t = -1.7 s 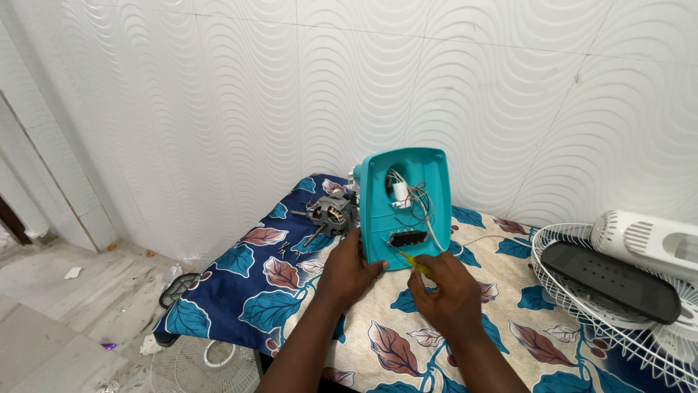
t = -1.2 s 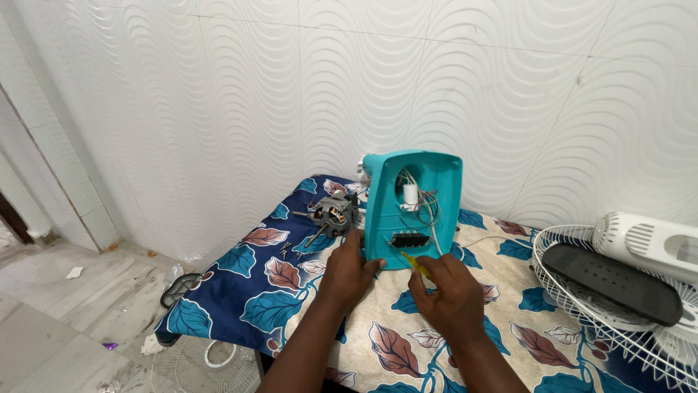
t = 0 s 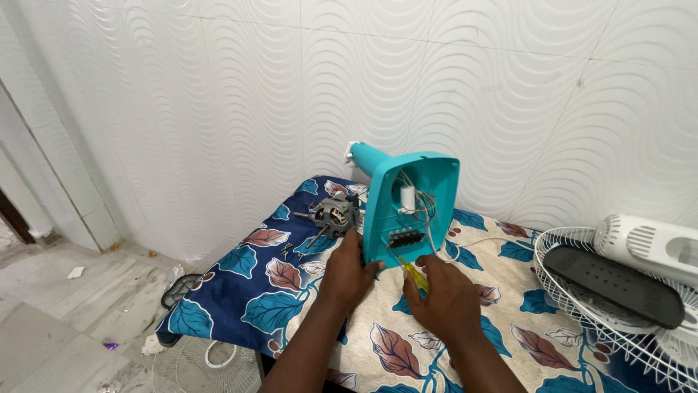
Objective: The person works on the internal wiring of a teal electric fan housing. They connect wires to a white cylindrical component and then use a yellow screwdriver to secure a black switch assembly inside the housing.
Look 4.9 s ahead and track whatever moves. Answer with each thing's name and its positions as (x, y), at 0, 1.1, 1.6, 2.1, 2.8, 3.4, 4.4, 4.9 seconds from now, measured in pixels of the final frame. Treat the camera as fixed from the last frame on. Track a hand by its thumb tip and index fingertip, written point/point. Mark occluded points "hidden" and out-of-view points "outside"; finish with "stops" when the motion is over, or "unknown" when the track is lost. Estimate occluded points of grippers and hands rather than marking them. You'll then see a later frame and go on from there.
right hand: (408, 275)/(419, 265) (407, 270)/(418, 269) (410, 270)/(424, 273) (413, 273)/(422, 264) (413, 269)/(428, 283) (406, 273)/(410, 263) (407, 267)/(421, 272) (405, 273)/(415, 264)

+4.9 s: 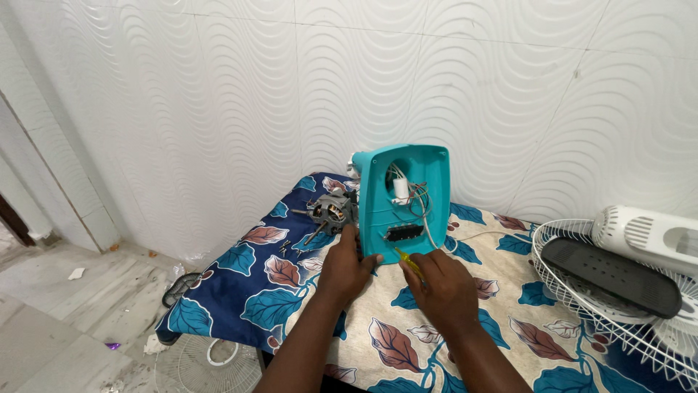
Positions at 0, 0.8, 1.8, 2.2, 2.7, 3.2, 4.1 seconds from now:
left hand: (382, 257)/(361, 236) (382, 258)/(363, 238) (380, 257)/(362, 234) (380, 255)/(364, 234) (346, 247)/(345, 246) (340, 261)/(347, 256) (314, 258)/(305, 242)

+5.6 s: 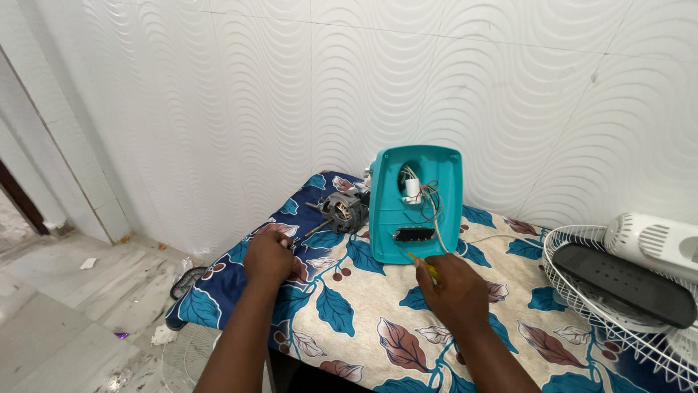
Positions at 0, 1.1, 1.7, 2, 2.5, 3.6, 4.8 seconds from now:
yellow screwdriver: (423, 265) (424, 266) (425, 266) (425, 265) (426, 265) (438, 262) (470, 261)
left hand: (284, 246)/(287, 247) (303, 250)/(298, 244) (297, 242)/(287, 239) (298, 239)/(291, 236) (299, 241)/(300, 234) (303, 235)/(296, 235) (375, 237)/(369, 241)
right hand: (417, 263)/(427, 265) (418, 265)/(427, 266) (417, 264)/(427, 265) (418, 263)/(428, 264) (419, 263)/(428, 264) (430, 257)/(437, 260) (461, 252)/(473, 250)

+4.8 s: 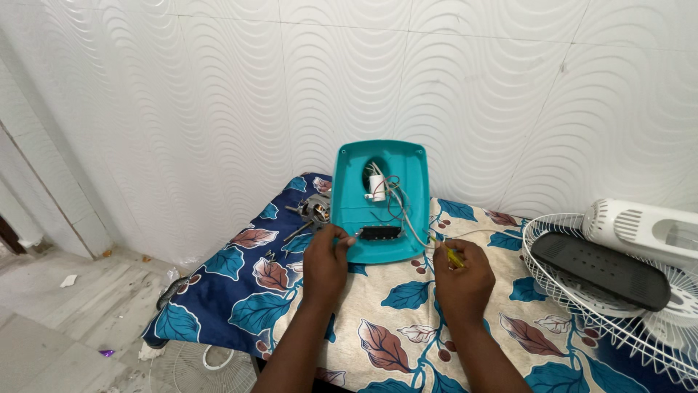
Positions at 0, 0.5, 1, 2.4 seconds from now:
yellow screwdriver: (448, 254) (433, 253) (443, 254) (414, 266)
left hand: (353, 237)/(346, 241) (352, 239)/(345, 242) (347, 237)/(340, 242) (390, 255)/(384, 246)
right hand: (439, 246)/(450, 243) (420, 250)/(422, 243) (431, 246)/(436, 247) (404, 261)/(406, 246)

